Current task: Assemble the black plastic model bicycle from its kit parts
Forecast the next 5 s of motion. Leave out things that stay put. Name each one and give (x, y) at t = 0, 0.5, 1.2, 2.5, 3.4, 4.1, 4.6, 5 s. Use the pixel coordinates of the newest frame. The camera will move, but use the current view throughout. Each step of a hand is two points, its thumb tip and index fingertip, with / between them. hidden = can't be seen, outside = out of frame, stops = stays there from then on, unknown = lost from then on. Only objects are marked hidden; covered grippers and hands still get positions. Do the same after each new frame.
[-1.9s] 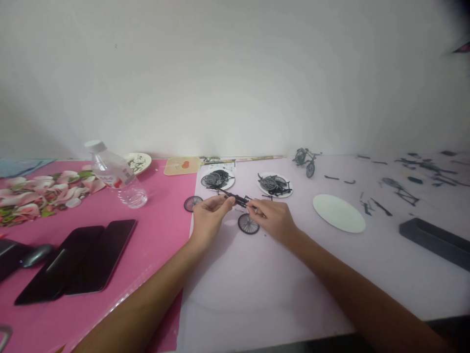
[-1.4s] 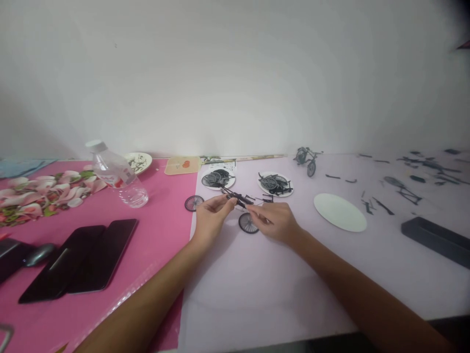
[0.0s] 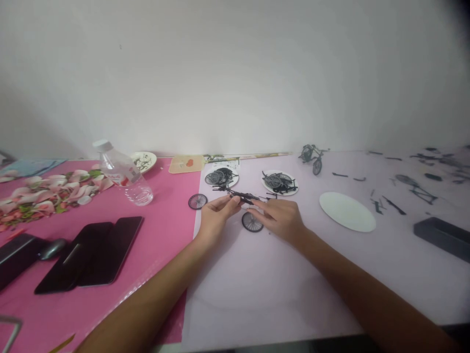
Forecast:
black model bicycle frame: (243, 197) (243, 197) (243, 196) (240, 196) (235, 190) (227, 189) (228, 189) (231, 191)
black spoked model wheel: (253, 222) (253, 222) (253, 222) (253, 222) (253, 220) (255, 205) (254, 198) (262, 188)
left hand: (239, 198)/(238, 196) (238, 198)/(239, 196) (239, 198)/(239, 196) (240, 200)/(233, 197) (236, 194)/(225, 190) stops
right hand: (252, 209)/(251, 203) (252, 208)/(251, 203) (252, 210)/(254, 205) (251, 204)/(252, 208) (252, 231)/(249, 218) (262, 198)/(258, 197) (260, 202)/(261, 194) (264, 192)/(268, 192)

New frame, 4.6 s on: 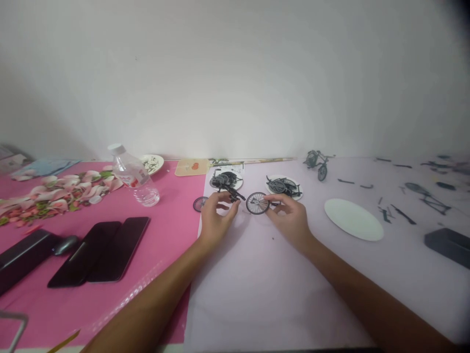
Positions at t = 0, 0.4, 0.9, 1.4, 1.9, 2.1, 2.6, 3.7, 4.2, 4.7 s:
black model bicycle frame: (233, 193) (235, 195) (238, 198) (241, 200) (243, 202) (243, 201) (242, 201) (246, 202) (246, 192) (235, 200)
black spoked model wheel: (258, 203) (266, 193) (258, 204) (258, 205) (259, 206) (260, 206) (259, 207) (260, 208) (260, 206) (255, 206)
left hand: (239, 202)/(233, 195) (240, 200)/(231, 195) (242, 200)/(232, 197) (246, 201)/(235, 200) (247, 203)/(236, 201) (247, 202)/(236, 200) (246, 202)/(237, 200) (250, 206)/(240, 203) (253, 207)/(254, 211) (249, 203)/(247, 208)
right hand: (264, 206)/(265, 199) (268, 196)/(272, 197) (261, 207)/(260, 204) (259, 208)/(258, 205) (260, 207)/(259, 205) (260, 208)/(258, 205) (259, 209)/(257, 207) (256, 212)/(257, 206) (261, 208)/(260, 205) (264, 207)/(258, 199)

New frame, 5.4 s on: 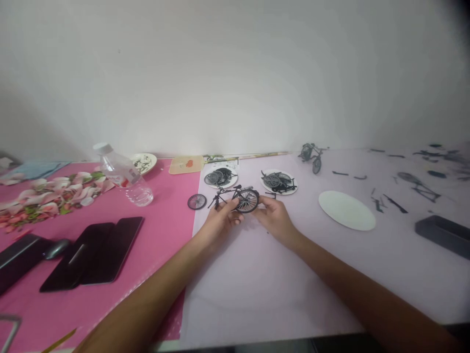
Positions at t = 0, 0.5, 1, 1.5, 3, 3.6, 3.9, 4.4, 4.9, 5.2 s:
left hand: (240, 199)/(241, 201) (241, 200)/(242, 205) (240, 199)/(242, 206) (240, 199)/(239, 206) (242, 203)/(240, 211) (240, 202)/(237, 214) (240, 201)/(239, 210) (241, 202)/(239, 210) (242, 204)/(236, 213) (241, 203)/(235, 214)

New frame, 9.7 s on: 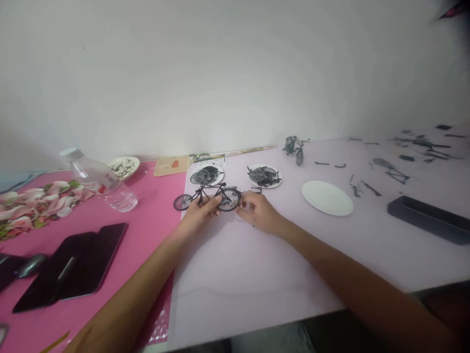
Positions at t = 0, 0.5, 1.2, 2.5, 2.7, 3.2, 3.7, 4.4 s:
black model bicycle frame: (210, 194) (212, 194) (211, 193) (216, 197) (218, 197) (224, 184) (215, 197) (214, 197)
black spoked model wheel: (228, 200) (230, 200) (231, 199) (233, 204) (235, 205) (239, 197) (233, 204) (231, 203)
left hand: (221, 197)/(221, 201) (227, 204)/(224, 198) (225, 202)/(223, 196) (227, 204)/(229, 200) (227, 204)/(226, 198) (229, 202)/(223, 193) (224, 196)/(234, 199) (226, 200)/(231, 203)
right hand: (235, 210)/(236, 210) (239, 206)/(244, 210) (242, 196)/(239, 199) (234, 203)/(233, 204) (233, 206)/(232, 202) (236, 197)/(237, 192) (237, 204)/(226, 196) (236, 205)/(235, 209)

